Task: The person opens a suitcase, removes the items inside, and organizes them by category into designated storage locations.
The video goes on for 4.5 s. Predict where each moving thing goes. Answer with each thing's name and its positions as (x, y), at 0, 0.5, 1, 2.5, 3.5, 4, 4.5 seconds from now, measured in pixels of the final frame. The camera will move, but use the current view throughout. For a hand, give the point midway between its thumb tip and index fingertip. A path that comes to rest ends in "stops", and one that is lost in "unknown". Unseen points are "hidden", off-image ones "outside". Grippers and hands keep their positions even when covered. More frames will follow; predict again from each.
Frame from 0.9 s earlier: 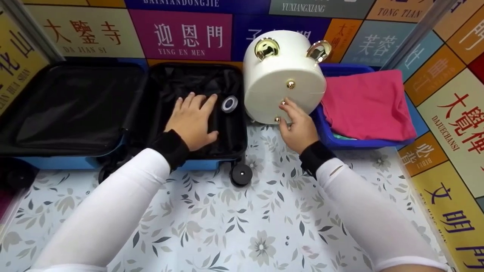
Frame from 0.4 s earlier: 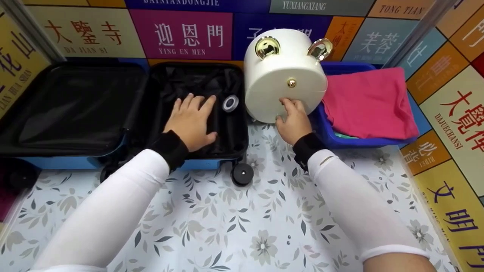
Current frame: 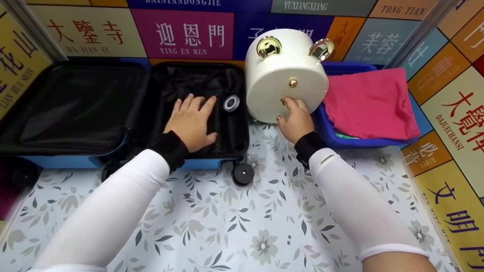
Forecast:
cream drawer with gold knob: (286, 101) (287, 103) (290, 111) stops
small round blue and white jar: (231, 103) (231, 103) (231, 103) (235, 100) (236, 91) (236, 85) (252, 93)
left hand: (221, 113) (223, 113) (221, 112) (238, 96) (238, 102) (236, 87) (252, 101)
right hand: (285, 104) (289, 108) (291, 124) (294, 125) (303, 124) (290, 89) (261, 91)

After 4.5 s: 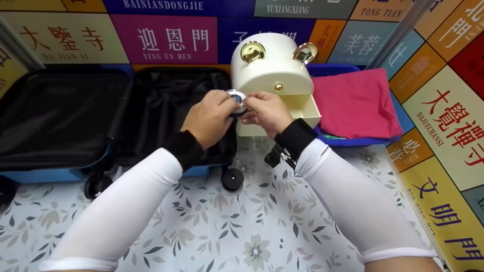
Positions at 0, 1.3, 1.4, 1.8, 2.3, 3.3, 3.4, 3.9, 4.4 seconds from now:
cream drawer with gold knob: (291, 117) (291, 117) (291, 117) (291, 117) (291, 117) (274, 119) (275, 119) (272, 111) (269, 107)
small round blue and white jar: (237, 102) (266, 113) (265, 113) (265, 116) (264, 117) (257, 116) (257, 116) (257, 116) hidden
left hand: (238, 106) (205, 117) stops
right hand: (247, 97) (277, 103) (276, 103) (278, 108) (278, 107) (279, 127) (279, 127) (274, 115) (271, 108)

